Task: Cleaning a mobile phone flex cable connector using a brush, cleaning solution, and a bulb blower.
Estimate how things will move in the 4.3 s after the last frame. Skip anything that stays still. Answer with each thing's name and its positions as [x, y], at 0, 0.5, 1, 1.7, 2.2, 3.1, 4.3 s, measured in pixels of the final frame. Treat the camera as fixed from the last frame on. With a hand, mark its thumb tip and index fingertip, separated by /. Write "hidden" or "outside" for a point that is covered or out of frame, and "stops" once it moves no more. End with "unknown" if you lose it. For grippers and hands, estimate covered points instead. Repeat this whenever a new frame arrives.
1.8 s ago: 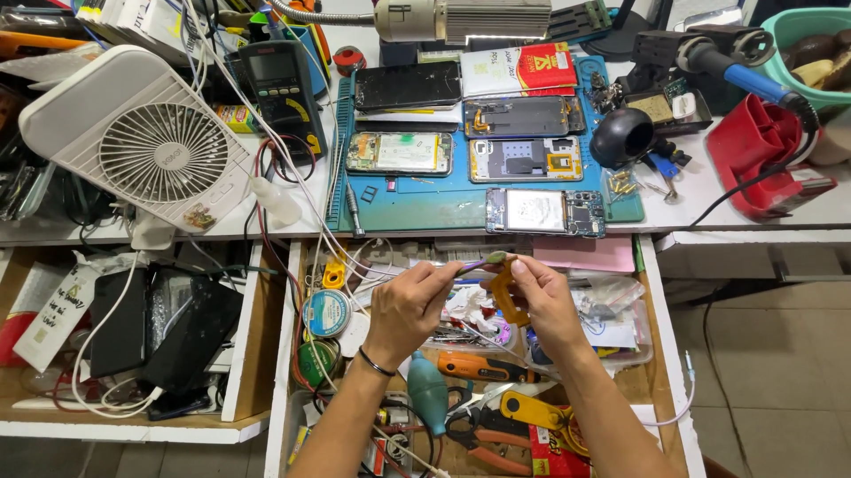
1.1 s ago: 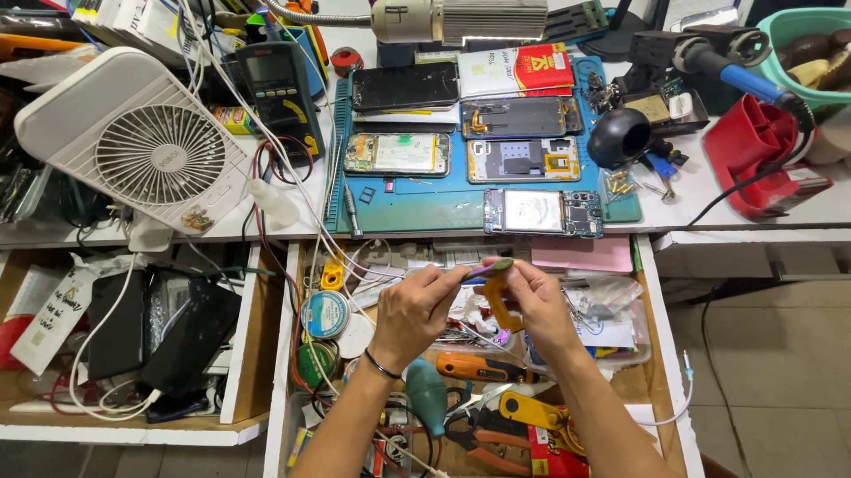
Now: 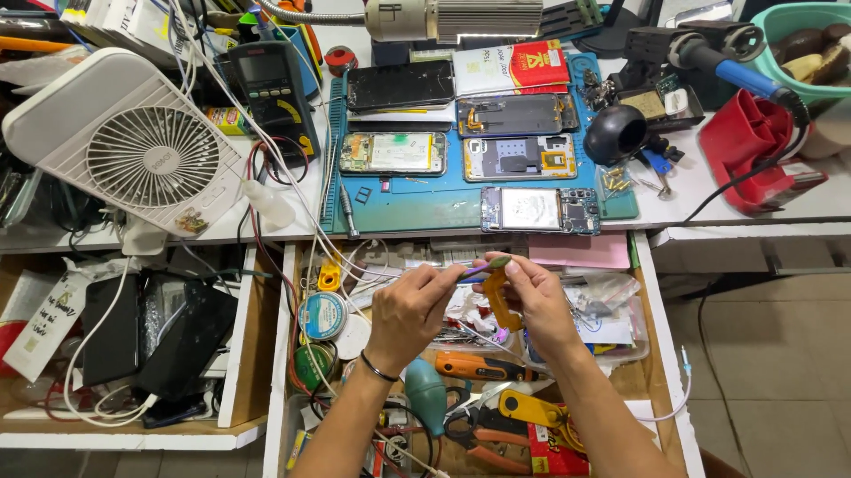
right hand: [506, 264]/[486, 251] [507, 267]/[485, 254] [522, 258]/[501, 242] [510, 264]/[487, 251] [508, 262]/[485, 250] [517, 258]/[495, 243] [521, 259]/[500, 244]

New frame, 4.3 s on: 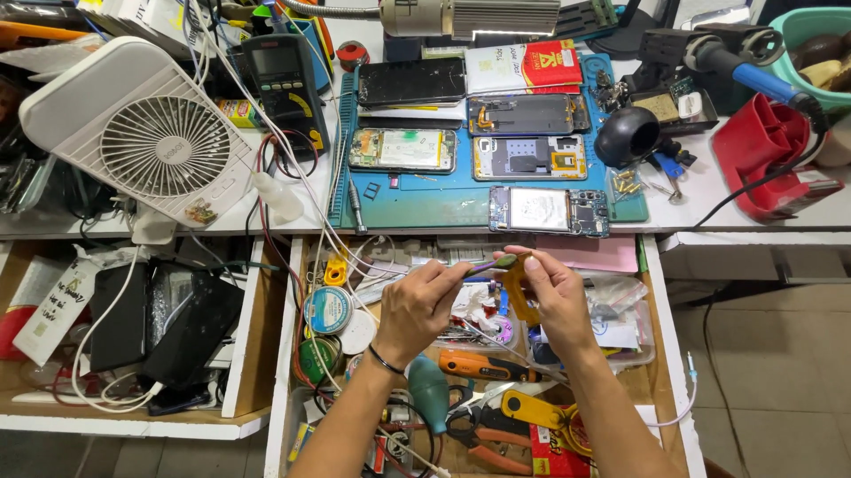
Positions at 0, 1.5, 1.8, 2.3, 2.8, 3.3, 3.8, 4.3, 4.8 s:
purple and green toothbrush: [468, 272] [468, 273] [466, 272] [466, 272] [420, 217] [414, 206] stops
left hand: [455, 281]/[469, 269] [458, 281]/[470, 270] [455, 280]/[466, 268] [455, 281]/[466, 269] [413, 223]/[423, 213] [413, 211]/[423, 200] [413, 216]/[421, 200] [412, 218]/[420, 198] [412, 207]/[414, 204]

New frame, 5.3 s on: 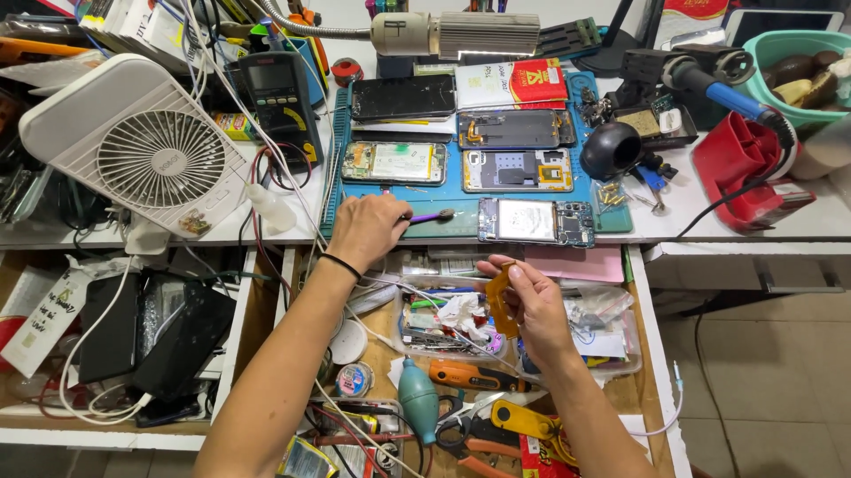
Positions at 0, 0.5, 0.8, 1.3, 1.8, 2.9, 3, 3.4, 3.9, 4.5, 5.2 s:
orange phone flex cable: [501, 301] [502, 301] [502, 301] [503, 300] [504, 302] [522, 273] [517, 280] [514, 280] [500, 290] [467, 320] [467, 321]
teal rubber bulb blower: [418, 398] [418, 398] [418, 398] [418, 398] [418, 398] [418, 398] [418, 398] [438, 410] [404, 319] [430, 292] [421, 265]
left hand: [404, 223]/[406, 219] [403, 223]/[407, 215] [404, 223]/[408, 215] [403, 223]/[407, 214] [411, 219]/[412, 200] [464, 350]/[466, 339] [437, 405]/[454, 405] [420, 404]/[442, 404] [391, 312]/[394, 269] [467, 270]/[448, 255] [445, 243]/[431, 252]
right hand: [514, 270]/[493, 253] [514, 269]/[493, 253] [514, 270]/[493, 253] [514, 269]/[493, 253] [516, 270]/[494, 254] [526, 264]/[498, 264] [520, 266]/[491, 268] [514, 272]/[490, 281] [500, 274]/[477, 278] [465, 311]/[442, 296] [465, 314]/[441, 297]

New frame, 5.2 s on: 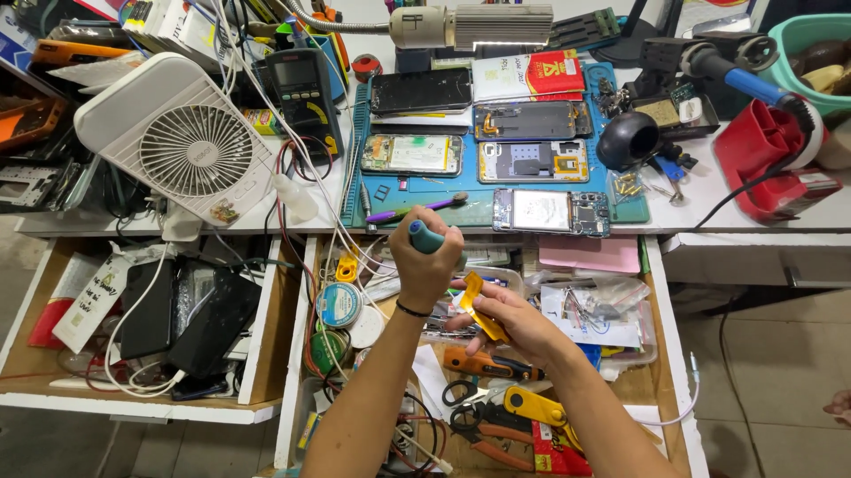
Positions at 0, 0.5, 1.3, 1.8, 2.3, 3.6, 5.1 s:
orange phone flex cable: [479, 307] [493, 284] [484, 301] [475, 310] stops
teal rubber bulb blower: [427, 239] [449, 259] [437, 249] [398, 243] [413, 241] [433, 245] [418, 248]
left hand: [457, 229]/[442, 238] [485, 267]/[467, 266] [484, 247]/[467, 246] [451, 239]/[435, 248] [459, 240]/[441, 250] [469, 247]/[450, 251] [454, 241]/[438, 251]
right hand: [476, 299]/[453, 284] [487, 289]/[478, 259] [478, 290]/[473, 270] [468, 294]/[456, 298] [469, 296]/[458, 278] [473, 300]/[460, 280] [473, 299]/[460, 273]

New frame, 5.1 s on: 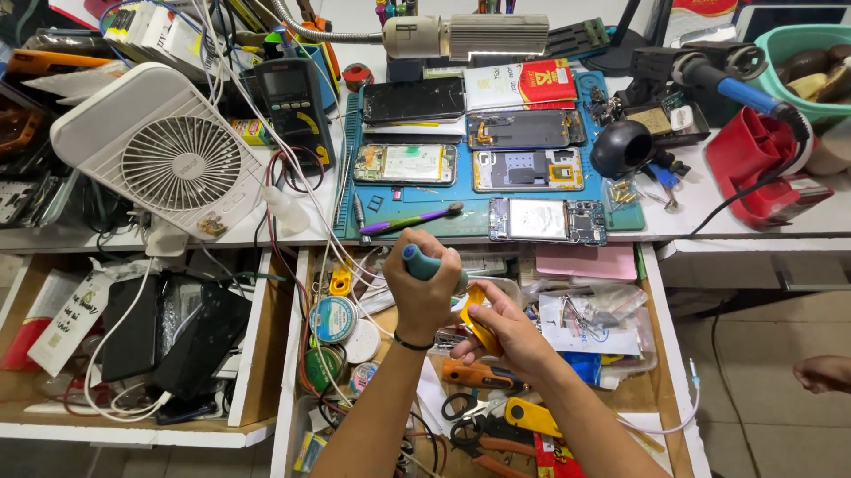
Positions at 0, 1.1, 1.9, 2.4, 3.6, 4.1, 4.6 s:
orange phone flex cable: [476, 321] [474, 324] [475, 325] [476, 321] [516, 281] [513, 282] [491, 338]
teal rubber bulb blower: [424, 264] [437, 264] [445, 264] [437, 270] [473, 289] [481, 286] [463, 275]
left hand: [452, 251]/[436, 261] [466, 256]/[451, 255] [478, 253]/[458, 255] [470, 257]/[453, 266] [506, 285]/[487, 292] [510, 285]/[491, 286] [499, 270]/[478, 251]
right hand: [470, 309]/[457, 282] [465, 310]/[452, 290] [467, 310]/[454, 283] [468, 309]/[458, 281] [513, 279]/[496, 259] [514, 281]/[492, 273] [484, 297]/[464, 299]

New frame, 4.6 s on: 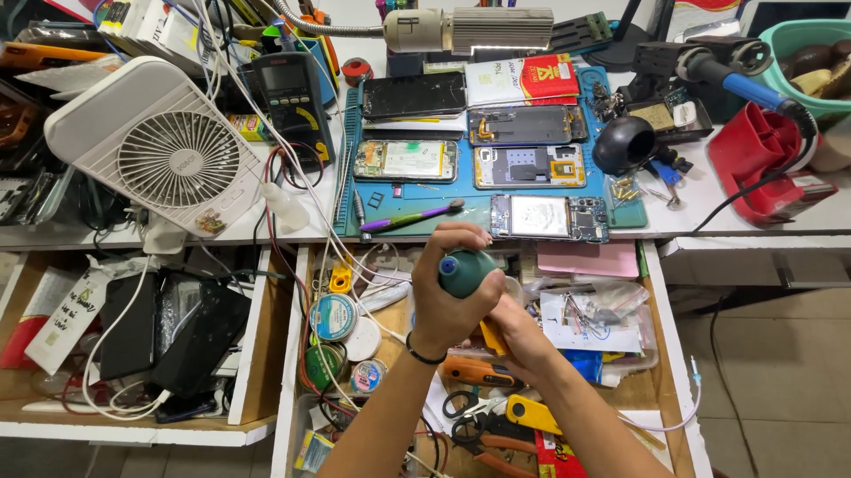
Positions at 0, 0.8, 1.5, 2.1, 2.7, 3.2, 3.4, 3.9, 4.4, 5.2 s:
teal rubber bulb blower: [464, 272] [440, 274] [458, 266] [441, 266] [472, 273] [467, 269] [448, 274] [472, 276] [466, 273] [463, 271]
left hand: [501, 267]/[479, 248] [476, 263]/[456, 271] [493, 261]/[473, 250] [475, 257]/[458, 261] [511, 272]/[489, 258] [505, 264]/[483, 255] [486, 262]/[464, 270] [508, 273]/[491, 258] [502, 272]/[486, 252] [496, 267]/[479, 253]
right hand: [484, 294]/[465, 296] [470, 315]/[451, 319] [468, 316]/[459, 308] [474, 302]/[460, 306] [476, 300]/[459, 297] [496, 277]/[471, 285] [475, 285]/[451, 276] [484, 289]/[457, 288] [494, 281]/[458, 290] [482, 289]/[469, 299]

